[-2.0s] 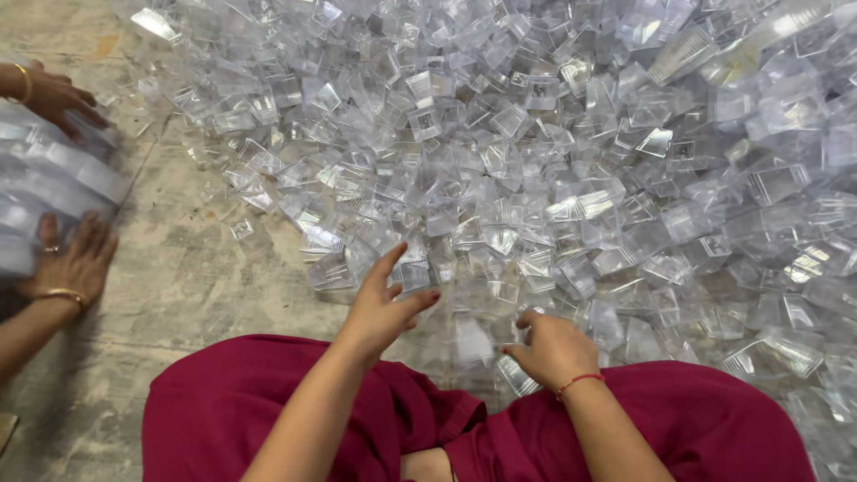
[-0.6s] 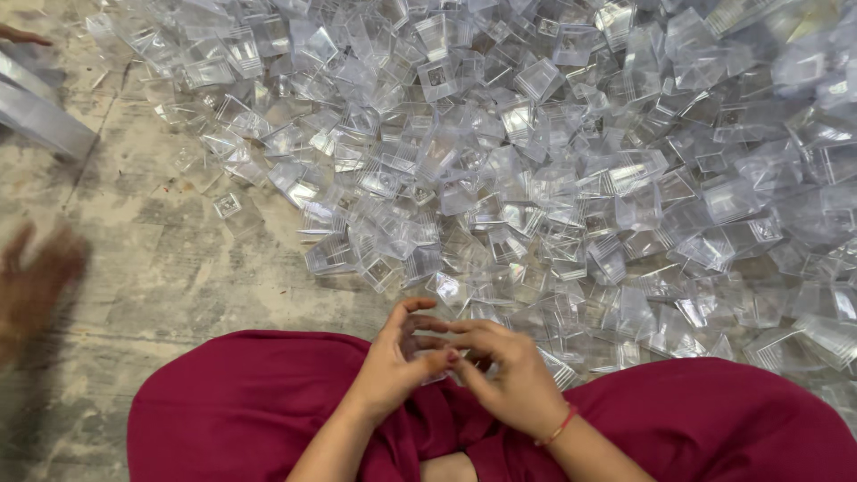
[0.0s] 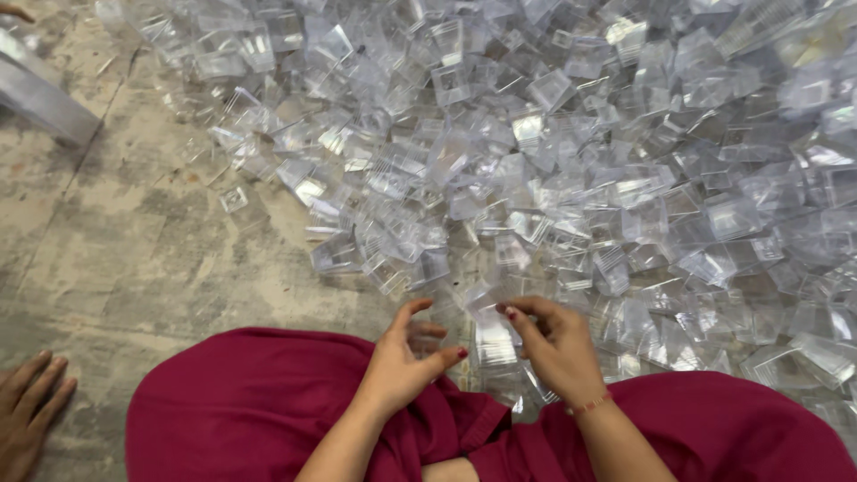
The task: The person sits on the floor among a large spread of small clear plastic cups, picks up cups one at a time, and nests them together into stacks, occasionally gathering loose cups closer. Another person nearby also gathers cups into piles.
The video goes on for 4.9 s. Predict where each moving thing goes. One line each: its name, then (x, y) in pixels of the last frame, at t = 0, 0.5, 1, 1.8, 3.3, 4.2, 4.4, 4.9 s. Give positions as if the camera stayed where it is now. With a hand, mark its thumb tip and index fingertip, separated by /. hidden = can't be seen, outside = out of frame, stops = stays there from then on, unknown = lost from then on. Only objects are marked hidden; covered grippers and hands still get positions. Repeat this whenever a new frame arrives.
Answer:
stack of clear plastic cups: (426, 341) (423, 314) (408, 300) (406, 284) (408, 349) (413, 321) (420, 333) (409, 332)
clear plastic cup: (485, 303) (446, 307) hidden hidden hidden hidden hidden hidden
left hand: (458, 354)/(429, 303) (447, 329)/(435, 284) (444, 316)/(424, 254) (440, 305)/(411, 247) (408, 314)/(440, 296) (412, 286)/(422, 272) (418, 299)/(425, 285) (405, 296)/(416, 285)
right hand: (514, 317)/(504, 307) (478, 325)/(467, 315) (491, 295)/(492, 291) (479, 289)/(473, 296) (487, 312)/(484, 299) outside outside outside

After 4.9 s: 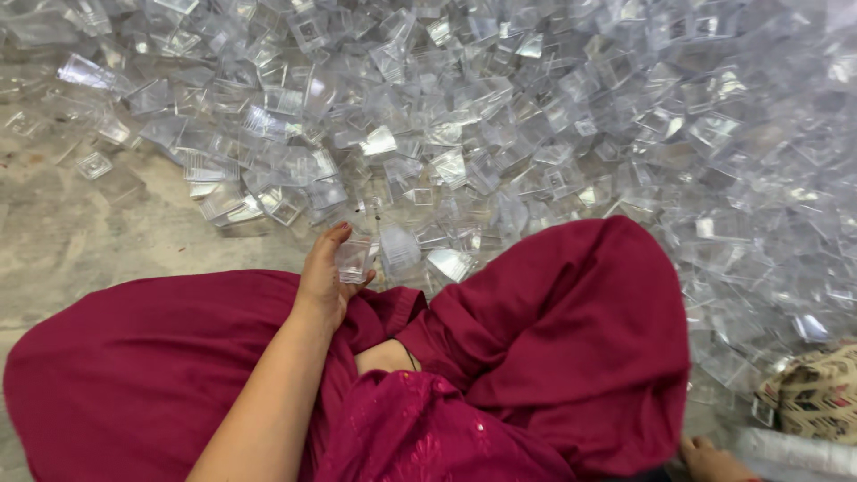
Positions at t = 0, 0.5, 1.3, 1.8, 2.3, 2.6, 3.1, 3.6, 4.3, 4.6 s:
stack of clear plastic cups: (354, 261) (354, 251) (375, 242) (366, 234) (361, 225) (360, 224) (356, 220) (357, 242) (368, 241) (370, 242)
clear plastic cup: hidden hidden (423, 163) (422, 188) (388, 221) hidden hidden hidden hidden hidden
left hand: (342, 227)/(349, 222) (337, 225)/(346, 217) (379, 228)/(368, 204) (388, 228)/(375, 204) (386, 231)/(369, 202) (386, 232)/(371, 196) (383, 230)/(361, 186) (350, 219)/(355, 209) (365, 218)/(369, 212) (377, 220)/(372, 211)
right hand: (684, 456)/(662, 438) (573, 174)/(582, 150) (446, 178)/(435, 175) (445, 189)/(434, 188) (417, 225)/(404, 217) (411, 220)/(408, 212) (456, 177)/(446, 167) (456, 158)/(469, 142) (434, 144)/(431, 134) (423, 143)/(441, 117)

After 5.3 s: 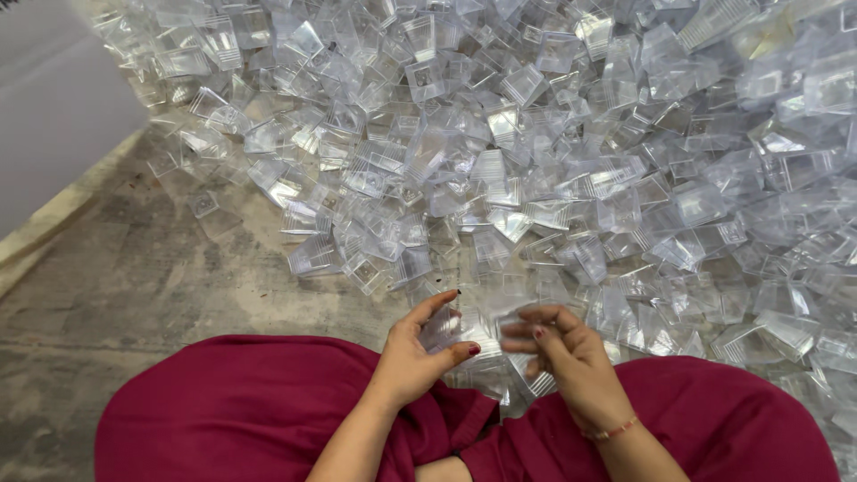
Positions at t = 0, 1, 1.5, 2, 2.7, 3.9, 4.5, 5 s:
stack of clear plastic cups: (439, 331) (441, 333) (432, 336) (440, 325) (439, 332) (441, 337) (362, 328) (403, 330)
clear plastic cup: (509, 328) (463, 343) hidden hidden hidden hidden hidden hidden
clear plastic cup: hidden hidden (496, 225) (507, 265) (481, 322) hidden hidden hidden
clear plastic cup: hidden hidden hidden hidden hidden (536, 293) (561, 292) (486, 317)
left hand: (473, 350)/(453, 295) (464, 348)/(455, 294) (446, 319)/(441, 300) (472, 333)/(452, 287) (466, 346)/(454, 292) (433, 339)/(449, 293) (340, 295)/(359, 282) (389, 292)/(402, 286)
right hand: (538, 328)/(521, 318) (490, 350)/(465, 338) (495, 218)/(508, 211) (547, 262)/(529, 259) (504, 349)/(498, 337) (563, 305)/(554, 288) (582, 293)/(578, 287) (483, 319)/(495, 298)

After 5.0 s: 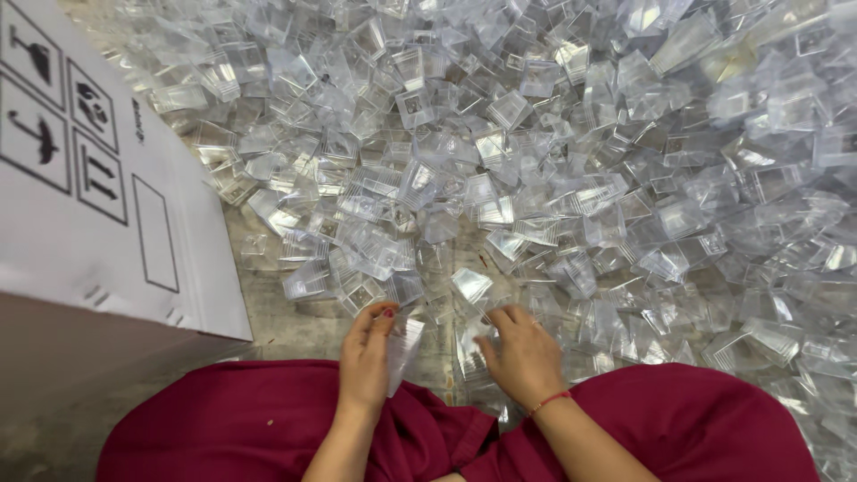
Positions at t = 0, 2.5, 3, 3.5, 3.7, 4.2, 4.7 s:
stack of clear plastic cups: (400, 351) (405, 358) (409, 359) (427, 361) (433, 382) (402, 351) (391, 352)
left hand: (386, 314)/(398, 307) (390, 321)/(404, 311) (394, 321)/(408, 311) (419, 325)/(428, 319) (434, 340)/(439, 332) (407, 380)/(389, 325) (351, 359)/(352, 339)

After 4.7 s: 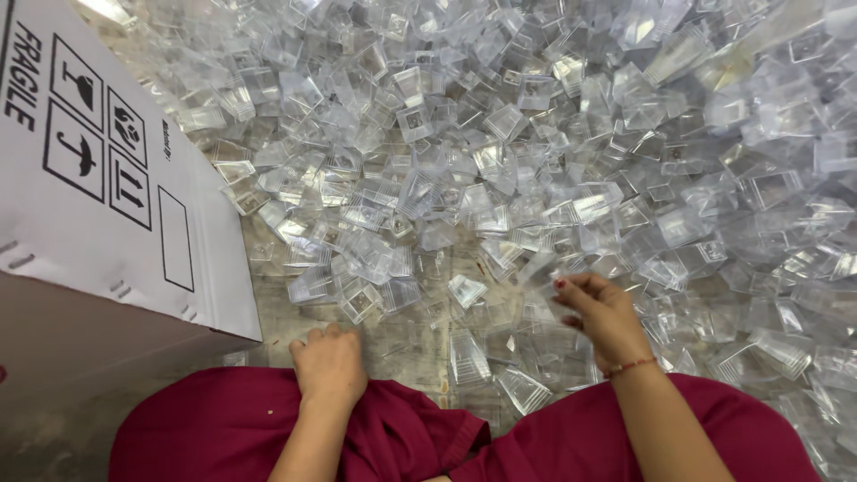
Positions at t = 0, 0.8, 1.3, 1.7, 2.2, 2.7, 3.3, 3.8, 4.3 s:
stack of clear plastic cups: (383, 355) (367, 355) (399, 364) (401, 360) (406, 373) (420, 353) outside outside outside
clear plastic cup: hidden hidden (475, 296) (476, 306) (504, 295) (448, 349) hidden hidden hidden
left hand: (347, 363)/(349, 344) (337, 313)/(369, 311) (380, 336)/(402, 310) (390, 327)/(404, 307) (412, 342)/(419, 318) (439, 382)/(426, 305) outside outside outside
right hand: (563, 284)/(561, 285) (477, 309)/(482, 288) (482, 296)/(480, 291) (487, 297)/(487, 293) (518, 303)/(529, 287) (468, 373)/(462, 356) (531, 306)/(523, 301) (522, 306)/(516, 306) (520, 312)/(514, 307)

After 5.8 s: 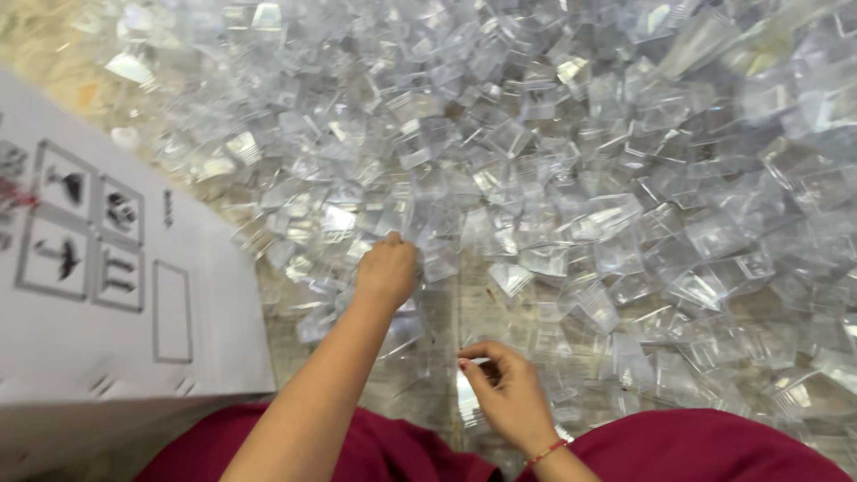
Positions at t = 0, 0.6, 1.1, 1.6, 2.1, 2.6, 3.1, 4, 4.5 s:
small bunch of clear plastic cups: (399, 249) (439, 297) (412, 393) (394, 420) (426, 439) (424, 452) (413, 444) outside outside
clear plastic cup: hidden (483, 334) (444, 358) (472, 382) (468, 401) (481, 402) (495, 375) hidden hidden
left hand: (401, 266)/(408, 255) (452, 324)/(441, 273) (422, 418)/(399, 357) (387, 422)/(385, 380) (430, 414)/(437, 394) (423, 418)/(437, 398) (393, 398)/(419, 397) (421, 403)/(438, 386) (395, 415)/(412, 396)
right hand: (464, 364)/(463, 360) (472, 337)/(481, 315) (473, 365)/(459, 359) (507, 371)/(487, 370) (505, 405)/(488, 400) (515, 395)/(501, 393) (506, 369)/(510, 345) outside outside

